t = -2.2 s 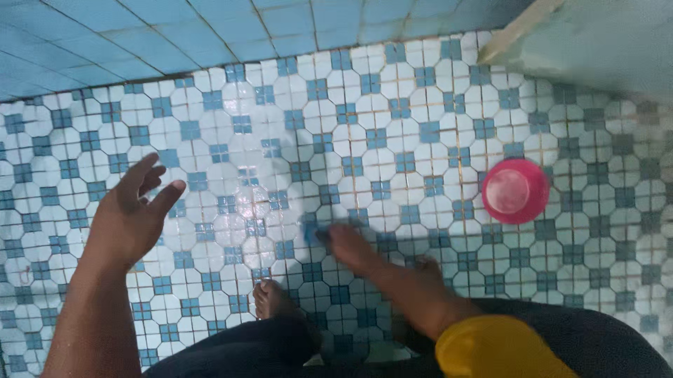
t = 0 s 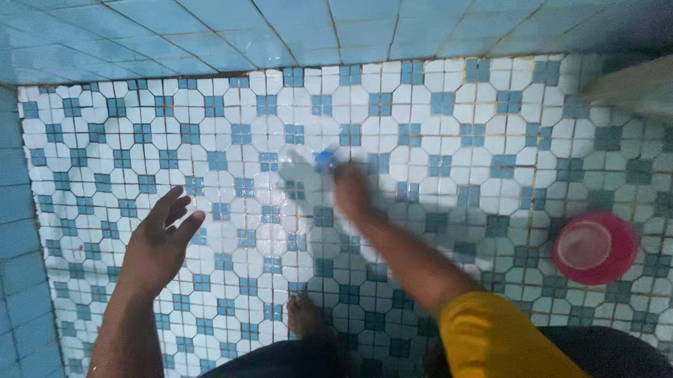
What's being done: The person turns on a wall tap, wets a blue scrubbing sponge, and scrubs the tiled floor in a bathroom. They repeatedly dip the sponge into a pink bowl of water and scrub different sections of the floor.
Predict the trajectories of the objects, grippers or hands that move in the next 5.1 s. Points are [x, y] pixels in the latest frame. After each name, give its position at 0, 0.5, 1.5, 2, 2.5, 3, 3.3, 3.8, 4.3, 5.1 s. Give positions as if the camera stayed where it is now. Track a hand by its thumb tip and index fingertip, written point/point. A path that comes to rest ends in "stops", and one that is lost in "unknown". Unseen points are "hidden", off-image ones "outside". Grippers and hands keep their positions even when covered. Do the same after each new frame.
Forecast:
blue scrubbing sponge: [325, 161] [395, 122] [586, 184] [562, 201] [557, 210] [562, 156] [500, 125] [369, 94] [492, 76] [484, 80]
left hand: [197, 214]/[175, 191] [192, 224]/[167, 197] [203, 244]/[171, 205] [214, 239]/[188, 206] [222, 233]/[194, 201] [233, 230]/[207, 196] [228, 223]/[201, 193] [230, 233]/[205, 208] [229, 238]/[201, 212] [251, 229]/[223, 200]
right hand: [341, 181]/[345, 179] [398, 134]/[398, 141] [568, 201]/[596, 195] [552, 208]/[570, 207] [542, 211]/[574, 213] [545, 167]/[578, 158] [497, 135]/[521, 116] [375, 118]/[375, 111] [490, 99]/[498, 90] [481, 103]/[485, 102]

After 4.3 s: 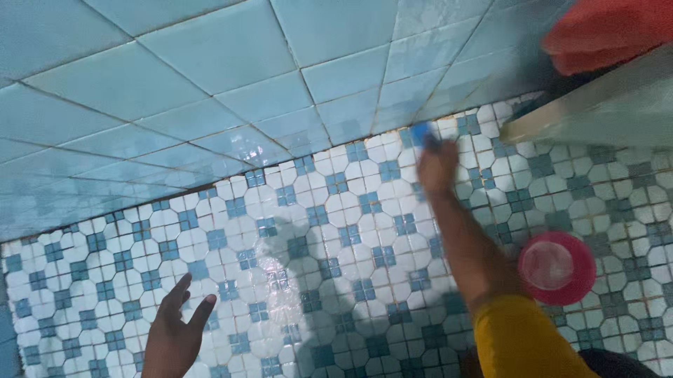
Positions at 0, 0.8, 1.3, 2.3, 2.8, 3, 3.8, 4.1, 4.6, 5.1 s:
blue scrubbing sponge: [423, 134] [414, 138] [319, 223] [393, 194] [356, 277] [422, 254] [453, 272] [495, 255] [512, 239] [496, 223]
left hand: [214, 296]/[186, 276] [235, 283]/[207, 261] [235, 270]/[210, 247] [220, 264]/[191, 245] [234, 259]/[203, 235] [240, 263]/[210, 235] [276, 264]/[246, 234] [306, 233]/[277, 209] [318, 218]/[286, 196] [331, 229]/[300, 205]
right hand: [425, 151]/[429, 144] [416, 154]/[419, 153] [339, 222]/[335, 212] [399, 214]/[400, 204] [368, 274]/[370, 280] [427, 267]/[432, 264] [455, 284]/[461, 270] [488, 271]/[513, 255] [506, 248]/[534, 231] [492, 239]/[514, 223]

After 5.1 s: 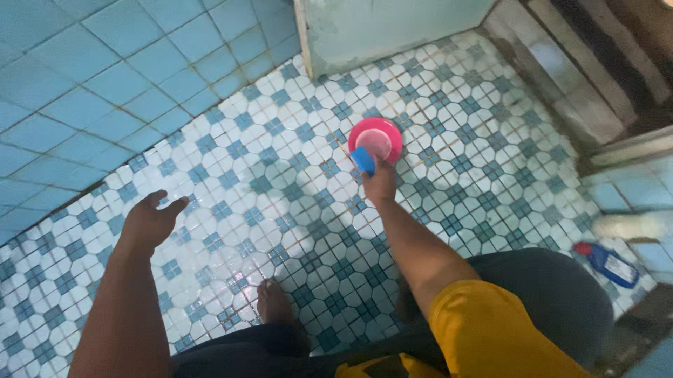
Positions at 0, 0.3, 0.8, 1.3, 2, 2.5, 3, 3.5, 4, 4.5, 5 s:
blue scrubbing sponge: [363, 161] [399, 117] [381, 139] [350, 154] [299, 204] [306, 227] [454, 135] [399, 190] [378, 192] [414, 110] [398, 113]
pink plastic bowl: [375, 143] [375, 143] [375, 143] [356, 150] [298, 190] [311, 221] [366, 201] stops
left hand: [185, 199]/[161, 193] [193, 170]/[171, 163] [170, 176]/[155, 174] [154, 215]/[136, 212] [154, 337]/[122, 337] [268, 278]/[244, 269] [281, 251]/[259, 244] [326, 250]/[304, 236] [325, 249]/[303, 235] [323, 246]/[299, 233] [322, 238]/[299, 222]
right hand: [366, 175]/[376, 155] [403, 132]/[407, 108] [387, 149]/[396, 134] [357, 170]/[355, 149] [316, 213]/[309, 207] [328, 245]/[313, 226] [453, 150]/[459, 129] [411, 189]/[408, 185] [389, 194]/[394, 195] [415, 124]/[417, 117] [404, 128]/[402, 118]

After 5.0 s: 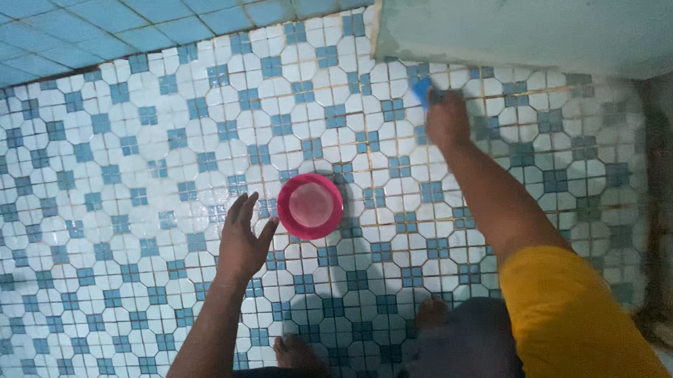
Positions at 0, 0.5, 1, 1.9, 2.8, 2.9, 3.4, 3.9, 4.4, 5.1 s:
blue scrubbing sponge: [424, 90] [402, 182] [397, 217] [334, 194] [541, 188] [489, 193] [508, 193] [413, 208] [544, 186] [605, 200]
left hand: [274, 221]/[253, 194] [271, 213]/[249, 185] [272, 207]/[248, 179] [257, 210]/[233, 187] [249, 203]/[227, 177] [252, 204]/[230, 179] [250, 206]/[228, 180] [276, 205]/[255, 180] [265, 204]/[245, 182] [274, 193]/[255, 170]
right hand: [425, 112]/[427, 98] [412, 200]/[415, 180] [406, 222]/[408, 225] [349, 204]/[342, 190] [515, 200]/[539, 190] [477, 210]/[489, 201] [497, 211]/[512, 201] [417, 228]/[423, 211] [526, 198]/[538, 200] [575, 213]/[585, 215]

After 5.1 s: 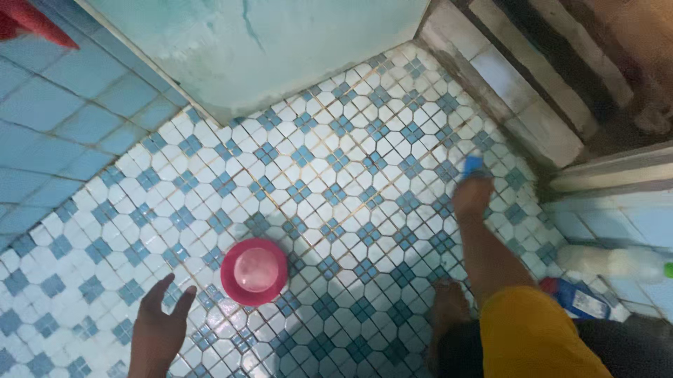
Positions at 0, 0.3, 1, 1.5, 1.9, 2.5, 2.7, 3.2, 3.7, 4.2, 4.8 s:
blue scrubbing sponge: [472, 167] [353, 246] [383, 217] [269, 261] [261, 259] [336, 192] [449, 167] [402, 168] [466, 138] [506, 172] [371, 183]
pink plastic bowl: [254, 272] [254, 272] [254, 272] [254, 272] [262, 270] [331, 204] stops
left hand: [193, 289]/[170, 277] [194, 288]/[173, 275] [189, 294]/[165, 279] [187, 292]/[163, 277] [186, 299]/[164, 283] [195, 294]/[172, 280] [208, 289]/[185, 274] [244, 257]/[221, 246] [257, 252]/[234, 243] [259, 254]/[236, 244] [250, 259]/[225, 247]
right hand: [460, 186]/[467, 184] [356, 260]/[358, 249] [388, 229]/[392, 225] [287, 271]/[279, 254] [281, 266]/[270, 252] [348, 209]/[349, 187] [445, 182]/[456, 169] [417, 181]/[419, 170] [454, 149]/[465, 147] [484, 178]/[493, 174] [375, 199]/[384, 175]

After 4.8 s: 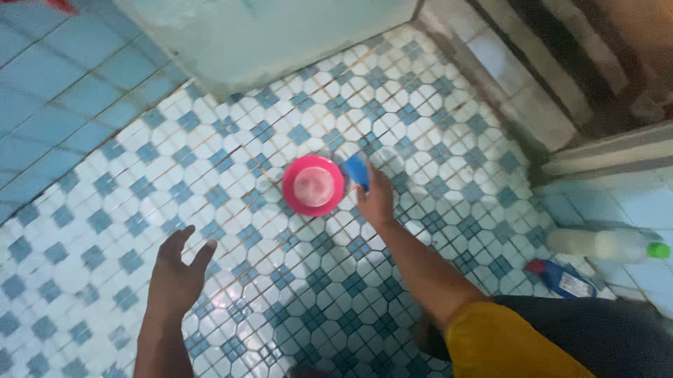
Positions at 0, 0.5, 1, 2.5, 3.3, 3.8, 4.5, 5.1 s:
blue scrubbing sponge: [355, 170] [316, 178] [494, 105] [276, 144] [324, 174] [505, 93] [456, 13] [451, 25]
left hand: [212, 245]/[190, 230] [211, 248]/[189, 234] [206, 244]/[185, 231] [205, 241]/[183, 228] [208, 247]/[185, 229] [231, 228]/[209, 211] [259, 239]/[238, 225] [265, 233]/[244, 220]
right hand: [358, 187]/[369, 162] [329, 186]/[324, 164] [442, 103]/[451, 91] [293, 145]/[284, 132] [338, 188]/[335, 168] [489, 110]/[507, 96] [451, 33]/[454, 37] [447, 54]/[452, 50]

